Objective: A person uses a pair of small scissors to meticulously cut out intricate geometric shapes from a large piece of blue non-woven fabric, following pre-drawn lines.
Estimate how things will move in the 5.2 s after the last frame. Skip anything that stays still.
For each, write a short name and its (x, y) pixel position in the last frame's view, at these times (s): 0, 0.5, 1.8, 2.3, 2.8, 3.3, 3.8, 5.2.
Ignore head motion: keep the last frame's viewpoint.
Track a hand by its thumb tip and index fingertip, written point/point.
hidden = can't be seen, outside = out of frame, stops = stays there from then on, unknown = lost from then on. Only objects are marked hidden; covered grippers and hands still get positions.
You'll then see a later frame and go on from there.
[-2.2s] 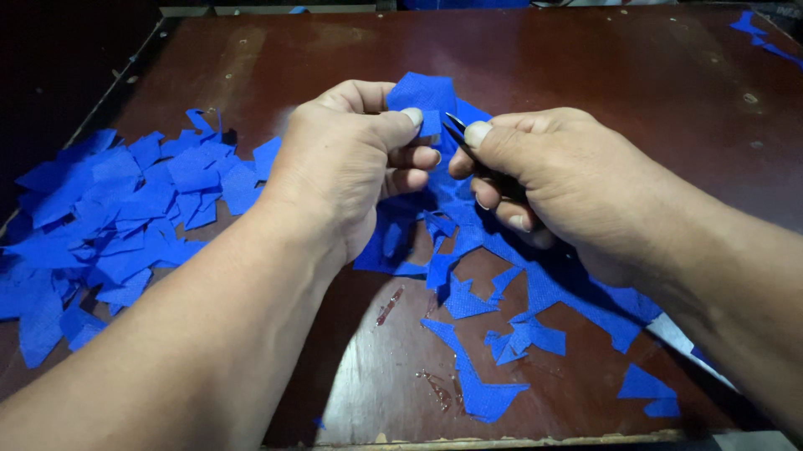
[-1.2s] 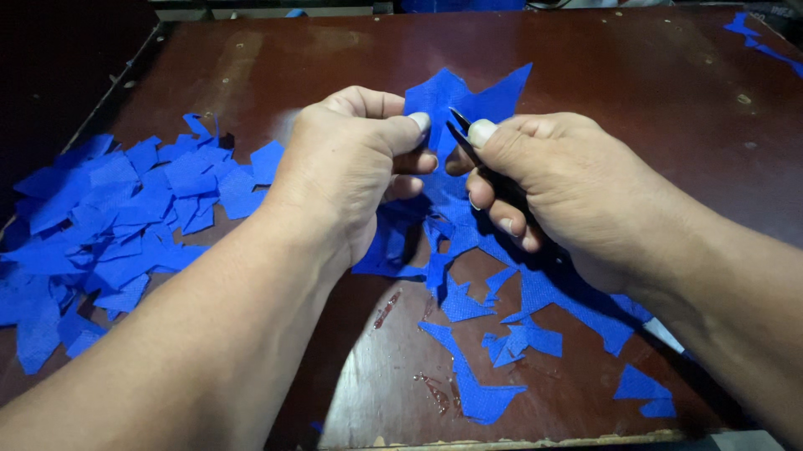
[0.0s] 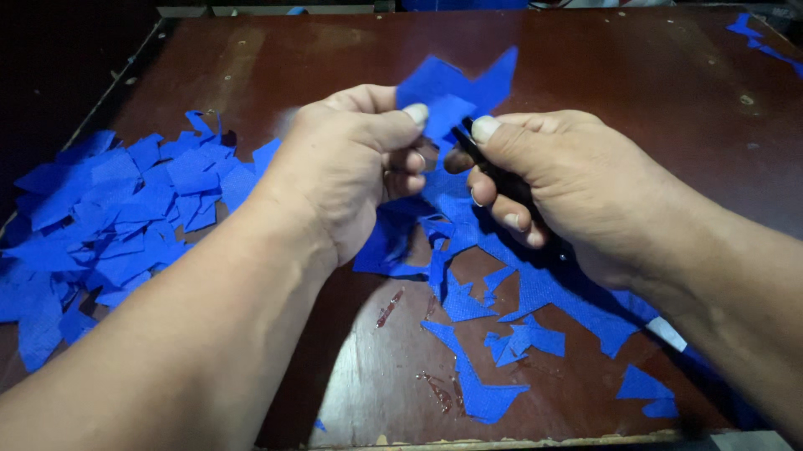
small black scissors: (499, 175) (496, 175) (504, 191) (504, 193) (507, 196) (504, 188) stops
left hand: (425, 114)/(412, 113) (437, 119)/(425, 123) (434, 118)/(423, 120) (432, 114)/(430, 118) (431, 115)/(431, 119) (445, 121)/(425, 125) (455, 124)/(437, 129) (462, 116)/(446, 137)
right hand: (474, 121)/(474, 181) (472, 122)/(453, 163) (462, 139)/(466, 181) (461, 143)/(456, 182) (459, 145)/(465, 184) (473, 130)/(460, 178) (473, 128)/(470, 164) (475, 122)/(480, 160)

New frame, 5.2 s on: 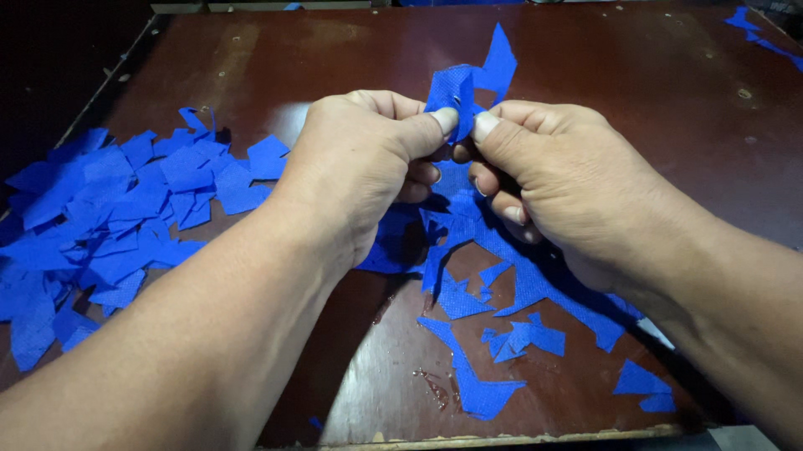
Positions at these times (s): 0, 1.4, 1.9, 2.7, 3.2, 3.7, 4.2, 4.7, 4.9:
small black scissors: (503, 178) (521, 157) (501, 174) (503, 180) (502, 183) (529, 156) (494, 171) stops
left hand: (458, 111)/(441, 132) (424, 123)/(410, 111) (426, 101)/(416, 112) (423, 110)/(409, 102) (450, 111)/(428, 117) (417, 103)/(407, 114) (434, 108)/(427, 117) (433, 109)/(431, 114) (428, 120)/(434, 98)
right hand: (470, 116)/(476, 154) (503, 94)/(474, 131) (474, 125)/(481, 190) (473, 127)/(475, 188) (474, 120)/(478, 174) (517, 96)/(483, 124) (471, 109)/(448, 156) stops

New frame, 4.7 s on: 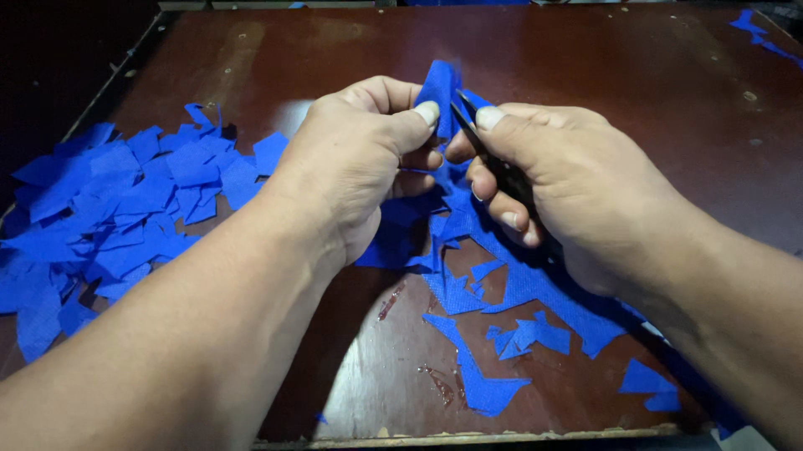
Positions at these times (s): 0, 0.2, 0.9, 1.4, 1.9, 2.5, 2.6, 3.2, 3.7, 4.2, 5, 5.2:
large blue fabric sheet: (504, 252) (503, 252) (515, 262) (515, 264) (515, 262) (515, 264) (515, 264) (511, 257) (517, 261) stops
left hand: (438, 108)/(437, 112) (434, 118)/(440, 97) (441, 121)/(441, 117) (437, 115)/(432, 125) (439, 113)/(430, 127) (443, 116)/(431, 119) (447, 123)/(438, 126) (463, 133)/(450, 143) (438, 116)/(426, 119) (445, 115)/(433, 116) (464, 120)/(447, 132) (467, 118)/(453, 132)
right hand: (477, 110)/(453, 150) (480, 112)/(456, 153) (473, 125)/(455, 161) (479, 129)/(460, 166) (472, 122)/(474, 172) (470, 128)/(464, 158) (470, 129)/(459, 161) (473, 114)/(487, 162) (495, 106)/(475, 138) (472, 113)/(473, 160) (477, 111)/(477, 147) (477, 112)/(471, 142)

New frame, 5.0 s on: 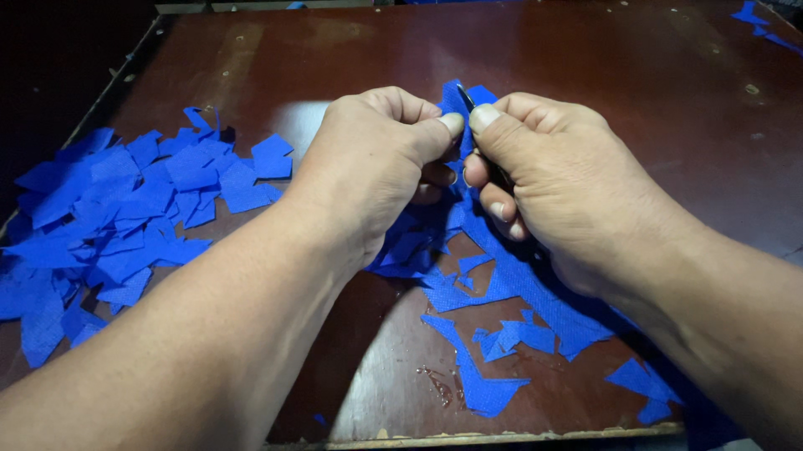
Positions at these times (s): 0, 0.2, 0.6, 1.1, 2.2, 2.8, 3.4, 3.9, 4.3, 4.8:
small black scissors: (498, 173) (497, 172) (498, 172) (523, 154) (501, 178) (500, 172) (500, 173) (503, 173) (521, 163) (506, 164)
left hand: (462, 118)/(445, 130) (465, 116)/(451, 130) (463, 122)/(452, 136) (437, 141)/(460, 121) (425, 104)/(420, 107) (446, 113)/(439, 117) (449, 115)/(439, 121) (455, 126)/(446, 130) (433, 115)/(436, 114) (426, 107)/(414, 79)
right hand: (475, 108)/(474, 145) (475, 110)/(468, 140) (473, 107)/(472, 141) (477, 107)/(483, 111) (487, 118)/(458, 159) (477, 117)/(475, 163) (476, 116)/(480, 175) (477, 112)/(482, 174) (502, 103)/(479, 133) (494, 102)/(469, 142)

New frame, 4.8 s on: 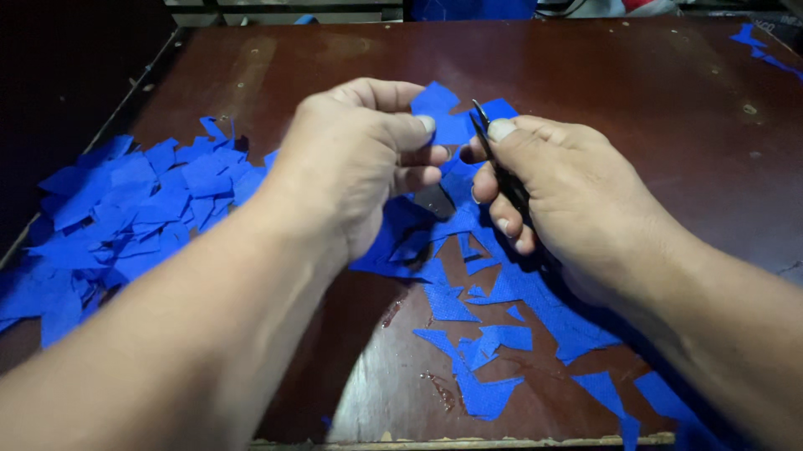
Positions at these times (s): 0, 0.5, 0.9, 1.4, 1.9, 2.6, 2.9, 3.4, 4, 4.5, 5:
small black scissors: (507, 179) (519, 182) (506, 187) (502, 187) (505, 185) (519, 183) (521, 189) (518, 189) (534, 180) (569, 162) (592, 148)
large blue fabric sheet: (524, 273) (529, 282) (530, 285) (524, 284) (524, 280) (504, 256) (504, 256) (504, 256) (515, 257) (519, 218) (534, 202)
small notched blue fabric cutout: (439, 115) (439, 127) (450, 125) (460, 131) (466, 127) (416, 115) (358, 114) (310, 150) (252, 193) stops
left hand: (431, 124)/(420, 97) (443, 127)/(434, 135) (447, 122)/(432, 128) (464, 133)/(452, 134) (479, 133)/(471, 144) (405, 118)/(395, 114) (344, 118)/(338, 95) (246, 159)/(245, 118) (450, 222)/(396, 206) (411, 181)/(388, 172) (457, 189)/(436, 172)
right hand: (496, 120)/(471, 158) (515, 119)/(474, 148) (495, 125)/(462, 159) (487, 123)/(480, 187) (489, 127)/(480, 168) (502, 115)/(478, 138) (506, 121)/(482, 140) (501, 122)/(478, 142) (509, 105)/(480, 128) (552, 181)/(557, 148) (568, 162)/(599, 136)

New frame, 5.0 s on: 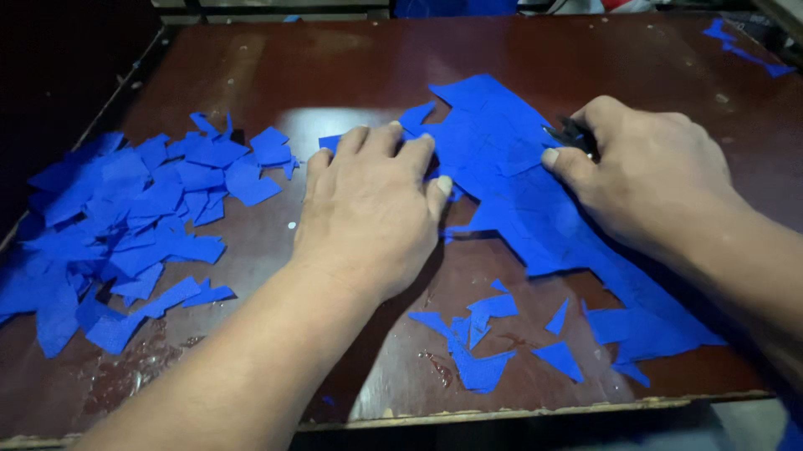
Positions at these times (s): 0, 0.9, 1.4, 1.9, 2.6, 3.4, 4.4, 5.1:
small black scissors: (573, 138) (598, 117) (606, 112) (596, 152) (645, 121) (643, 113) (571, 208) (565, 163)
large blue fabric sheet: (521, 188) (558, 199) (528, 181) (496, 157) (498, 134) (515, 111) (485, 123) (483, 158)
left hand: (447, 180)/(426, 165) (525, 225)/(528, 129) (504, 192)/(447, 163) (522, 229)/(531, 157) (431, 95)/(373, 70) (429, 93)/(411, 95) (425, 160)/(425, 131) (415, 118)/(411, 121)
right hand: (551, 152)/(580, 127) (570, 142)/(582, 113) (575, 136)/(582, 113) (574, 174)/(588, 177) (613, 130)/(614, 128) (620, 122)/(622, 113) (550, 147)/(513, 167) (547, 188)/(523, 147)

